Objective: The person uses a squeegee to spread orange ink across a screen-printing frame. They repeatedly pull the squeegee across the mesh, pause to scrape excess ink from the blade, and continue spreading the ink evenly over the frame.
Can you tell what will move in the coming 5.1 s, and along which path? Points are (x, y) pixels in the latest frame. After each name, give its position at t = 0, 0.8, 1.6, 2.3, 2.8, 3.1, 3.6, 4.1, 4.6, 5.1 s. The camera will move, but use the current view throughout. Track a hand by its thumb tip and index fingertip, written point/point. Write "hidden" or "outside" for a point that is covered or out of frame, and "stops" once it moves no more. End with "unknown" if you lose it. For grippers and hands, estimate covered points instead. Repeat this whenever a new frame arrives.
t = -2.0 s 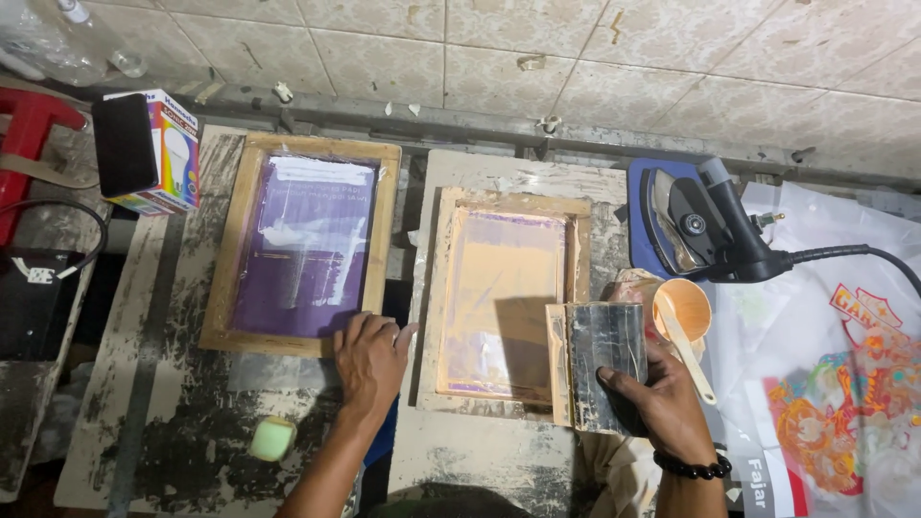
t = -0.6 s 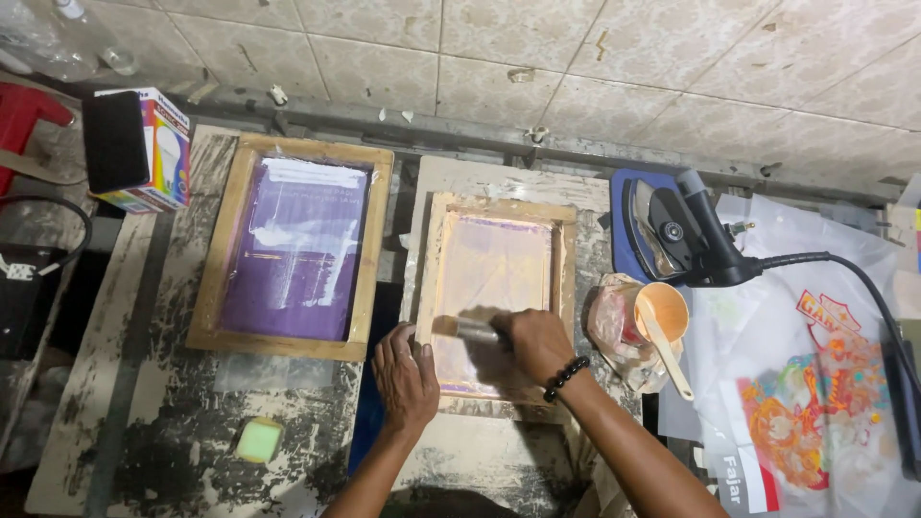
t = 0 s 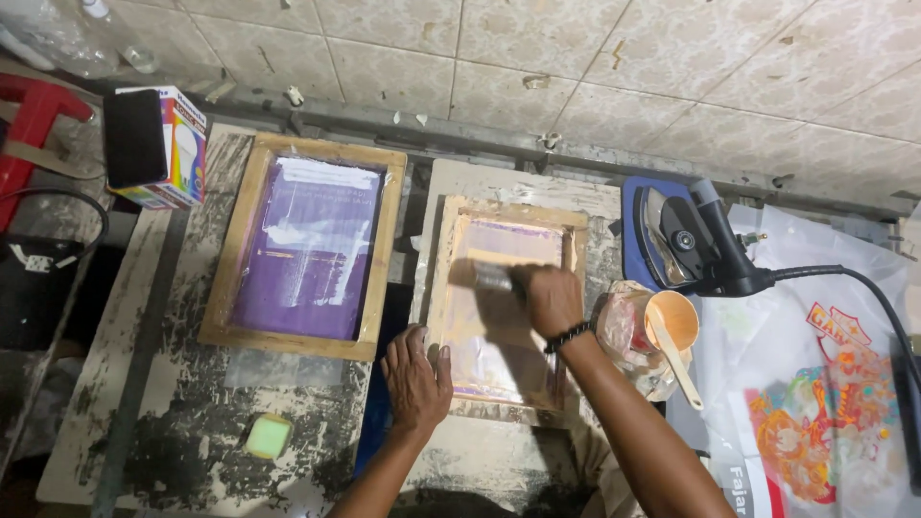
metal-handled squeegee: (504, 278) (500, 279) (490, 262) (499, 271) (502, 247) (500, 296) (506, 274) (511, 269) (485, 307) (495, 271)
right hand: (520, 269)/(519, 286) (511, 272)/(502, 270) (508, 270)/(507, 270) (505, 276)/(498, 261) (515, 243)/(515, 247) (517, 305)/(514, 303) (523, 286)/(519, 288) (530, 264)/(518, 259) (504, 319)/(504, 320) (499, 280)/(496, 277)

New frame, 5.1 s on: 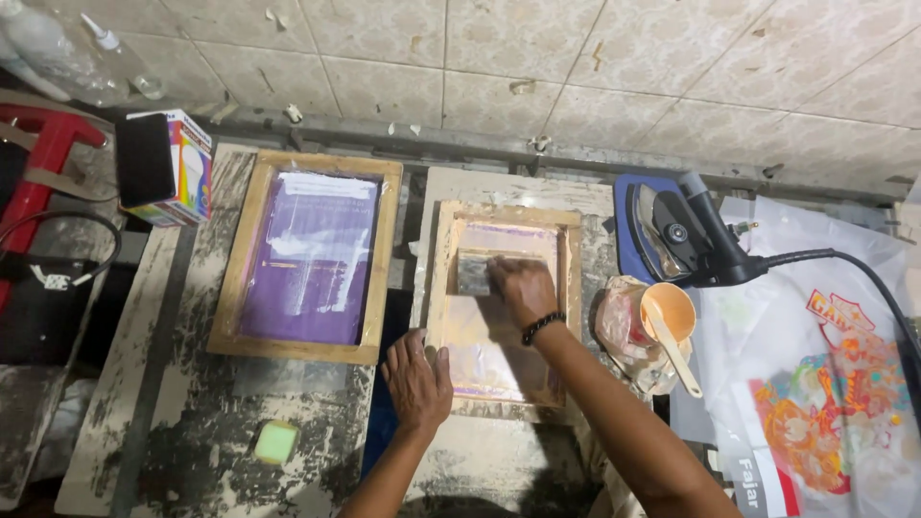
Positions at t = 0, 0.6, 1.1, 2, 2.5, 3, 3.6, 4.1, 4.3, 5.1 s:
metal-handled squeegee: (492, 275) (488, 258) (489, 349) (502, 253) (501, 348) (497, 273) (498, 265) (485, 307) (485, 340) (504, 258)
right hand: (496, 284)/(493, 281) (502, 256)/(492, 248) (503, 358)/(503, 358) (515, 264)/(515, 264) (518, 357)/(520, 363) (504, 284)/(499, 264) (519, 275)/(515, 278) (503, 323)/(502, 322) (505, 354)/(507, 354) (524, 264)/(524, 270)

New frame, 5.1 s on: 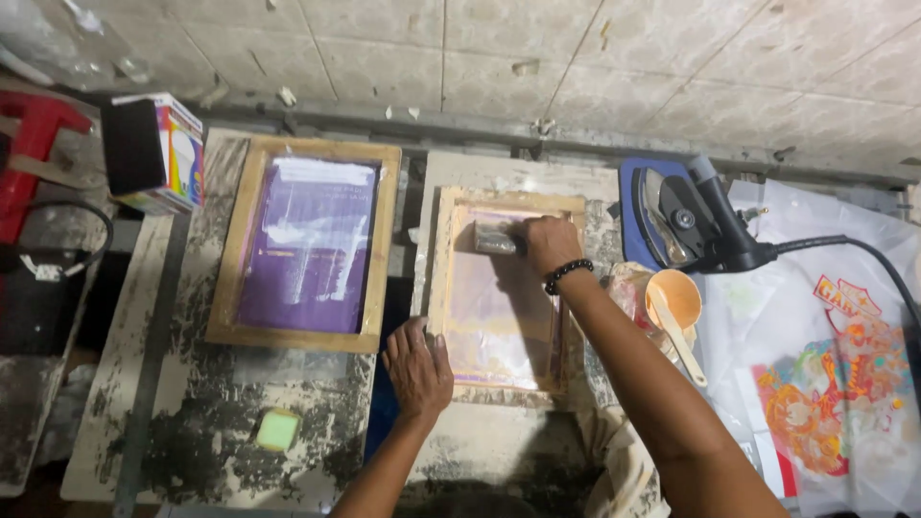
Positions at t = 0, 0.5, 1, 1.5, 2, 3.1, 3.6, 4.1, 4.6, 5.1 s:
metal-handled squeegee: (505, 239) (503, 311) (540, 294) (486, 315) (511, 315) (599, 308) (569, 311) (554, 323) (534, 313) (525, 331)
right hand: (527, 245)/(526, 251) (524, 328)/(520, 323) (542, 304)/(548, 281) (483, 325)/(494, 306) (516, 321)/(531, 309) (581, 312)/(603, 295) (584, 312)/(583, 294) (582, 321)/(573, 319) (552, 326)/(546, 335) (534, 396)/(535, 380)

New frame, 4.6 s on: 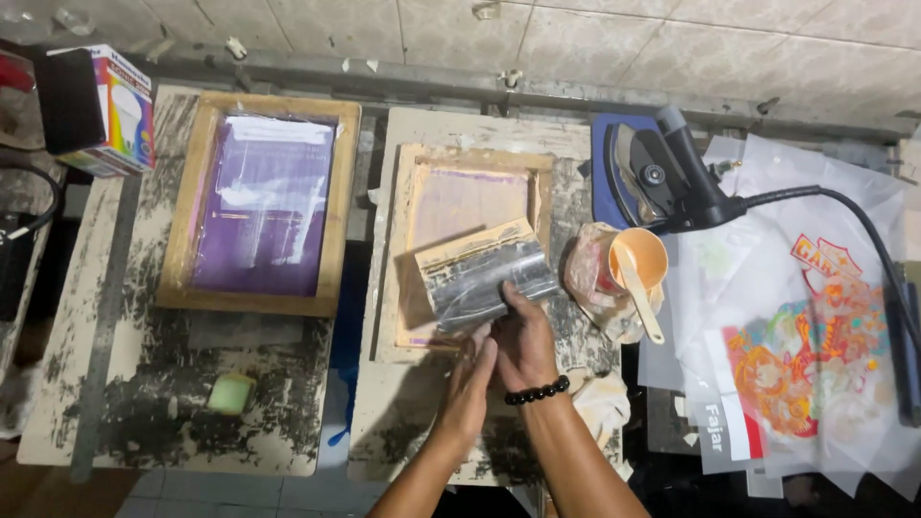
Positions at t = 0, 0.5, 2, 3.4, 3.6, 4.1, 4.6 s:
metal-handled squeegee: (485, 276) (476, 295) (465, 287) (467, 281) (465, 279) (460, 274) (451, 253)
cream-colored ink spatula: (639, 292) (639, 292) (584, 250) (578, 263) (576, 274) (568, 297) (562, 319)
left hand: (486, 348)/(484, 324) (452, 305)/(453, 298) (435, 253)/(447, 250) (432, 243)/(443, 247) (432, 239)/(444, 246) (433, 236)/(435, 238) (430, 215)/(438, 213)
right hand: (503, 290)/(497, 299) (481, 361)/(486, 345) (625, 276)/(611, 265) (625, 289)/(611, 277) (623, 300)/(608, 288) (612, 320)/(594, 306) (602, 342)/(587, 330)

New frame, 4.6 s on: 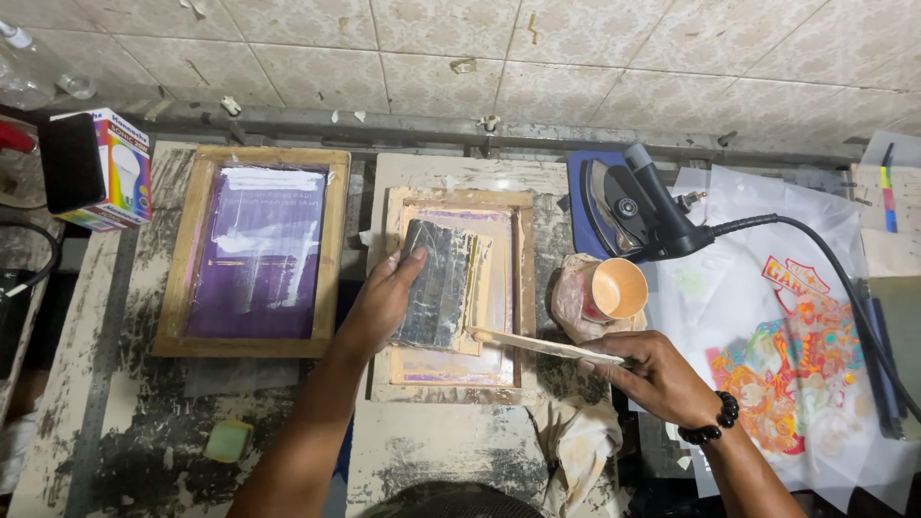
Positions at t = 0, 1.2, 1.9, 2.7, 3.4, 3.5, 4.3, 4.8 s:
metal-handled squeegee: (440, 288) (394, 286) (406, 293) (440, 308) (429, 302) (425, 299) (385, 283) (382, 292)
cream-colored ink spatula: (548, 347) (452, 297) (541, 311) (545, 270) (524, 307) (520, 316) (521, 284) (490, 276)
left hand: (419, 254)/(426, 250) (369, 255)/(349, 262) (375, 263)/(381, 253) (417, 274)/(405, 271) (405, 266)/(390, 264) (402, 263)/(393, 261) (356, 254)/(363, 250) (359, 259)/(349, 263)
right hand: (586, 368)/(572, 356) (476, 355)/(465, 314) (584, 355)/(567, 336) (589, 295)/(583, 296) (576, 326)/(563, 309) (571, 336)/(558, 318) (555, 330)/(545, 297) (499, 335)/(499, 299)

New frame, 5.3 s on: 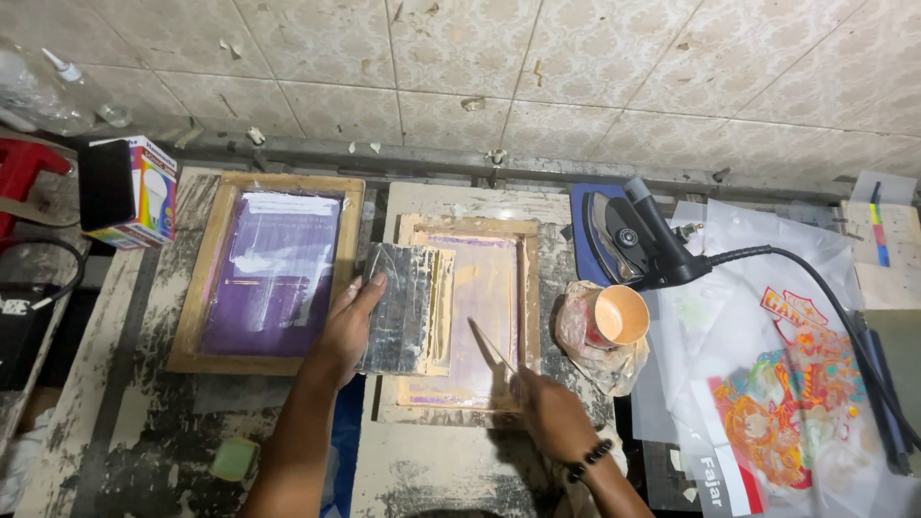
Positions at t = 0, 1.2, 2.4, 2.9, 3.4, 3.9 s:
metal-handled squeegee: (407, 309) (429, 335) (409, 318) (385, 315) (382, 309) (391, 298)
cream-colored ink spatula: (492, 350) (529, 310) (515, 418) (478, 322) (442, 302) (485, 362)
left hand: (387, 274)/(370, 279) (400, 300)/(389, 296) (388, 283)/(376, 283) (360, 283)/(343, 285) (366, 275)/(341, 283) (378, 289)/(347, 273)
right hand: (527, 403)/(516, 370) (582, 345)/(573, 323) (568, 431)/(544, 407) (515, 365)/(499, 327) (467, 362)/(454, 323) (524, 403)/(509, 378)

